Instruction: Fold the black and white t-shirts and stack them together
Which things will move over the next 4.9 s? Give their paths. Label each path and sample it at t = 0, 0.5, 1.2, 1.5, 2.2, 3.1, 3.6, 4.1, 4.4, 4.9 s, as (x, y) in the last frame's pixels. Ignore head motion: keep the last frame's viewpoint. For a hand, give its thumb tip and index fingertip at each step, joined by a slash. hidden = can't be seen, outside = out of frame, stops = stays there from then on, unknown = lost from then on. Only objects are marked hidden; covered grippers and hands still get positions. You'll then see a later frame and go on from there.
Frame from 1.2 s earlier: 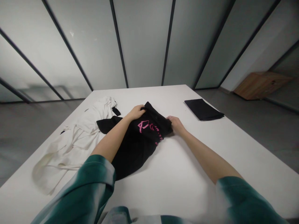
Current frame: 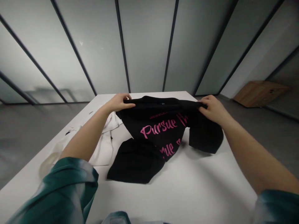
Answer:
black t-shirt with pink lettering: (158, 137) (148, 127) (146, 122) (141, 120) (156, 134) (155, 135) (154, 135) (152, 143) (152, 144) (152, 138)
left hand: (133, 105)/(131, 103) (134, 100)/(132, 91) (143, 125)/(144, 125) (136, 119)/(143, 120) (130, 119)/(127, 121) (138, 121)/(130, 123) (139, 125)/(134, 118) (132, 118)/(130, 117) (134, 118)/(134, 116) (142, 122)/(138, 116)
right hand: (196, 107)/(195, 105) (175, 98)/(178, 89) (148, 130)/(149, 122) (146, 116)/(143, 114) (202, 131)/(201, 131) (171, 130)/(175, 128) (164, 128)/(171, 120) (172, 121)/(173, 120) (167, 117)/(167, 116) (160, 123)/(162, 116)

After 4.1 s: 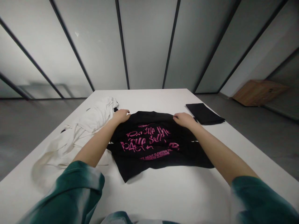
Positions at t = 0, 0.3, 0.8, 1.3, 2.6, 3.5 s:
left hand: (131, 116)/(130, 114) (133, 116)/(133, 114) (141, 120)/(137, 114) (140, 130)/(136, 121) (140, 130)/(136, 121) unknown
right hand: (173, 119)/(173, 119) (167, 116)/(167, 115) (161, 122)/(162, 114) (179, 117)/(178, 116) (181, 122)/(185, 123) (181, 118)/(177, 116)

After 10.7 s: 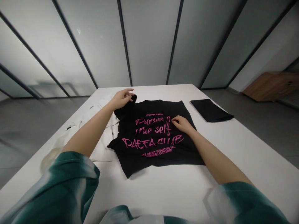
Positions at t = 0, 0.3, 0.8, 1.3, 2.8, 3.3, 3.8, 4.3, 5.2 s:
left hand: (130, 96)/(133, 91) (127, 101)/(128, 100) (129, 125)/(121, 117) (123, 125)/(124, 121) (134, 128)/(137, 128) (135, 128)/(136, 128) (134, 124)/(136, 122) (131, 110)/(131, 108) (137, 121)/(131, 115)
right hand: (172, 121)/(170, 122) (172, 121)/(170, 122) (172, 122)/(170, 122) (148, 115)/(144, 111) (146, 108)/(146, 106) (144, 109)/(143, 108) (155, 105)/(154, 103) (181, 109)/(180, 109) (172, 121)/(175, 115)

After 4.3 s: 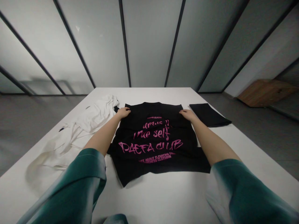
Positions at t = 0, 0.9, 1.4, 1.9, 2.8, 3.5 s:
black t-shirt with pink lettering: (153, 137) (152, 136) (153, 137) (152, 130) (156, 130) (156, 132)
left hand: (130, 112)/(130, 110) (135, 124)/(129, 117) (126, 109)/(125, 110) (123, 89)/(119, 88) (123, 137)/(119, 137) (122, 152)/(122, 133)
right hand: (179, 113)/(179, 113) (170, 125)/(174, 119) (181, 111)/(180, 112) (180, 94)/(182, 92) (193, 139)/(197, 141) (205, 157)/(199, 143)

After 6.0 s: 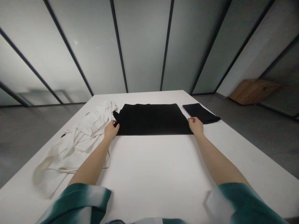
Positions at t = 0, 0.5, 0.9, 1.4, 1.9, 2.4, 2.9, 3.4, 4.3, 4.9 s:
left hand: (118, 124)/(117, 122) (116, 123)/(117, 120) (117, 125)/(118, 124) (116, 127)/(115, 126) (114, 129)/(114, 127) (116, 129)/(116, 129) (116, 129)/(116, 129) (115, 130)/(116, 129) (116, 129)/(116, 128) (122, 117)/(118, 111)
right hand: (189, 119)/(189, 119) (189, 123)/(187, 122) (188, 122)/(187, 122) (191, 130)/(188, 126) (193, 126)/(192, 125) (190, 128)/(189, 127) stops

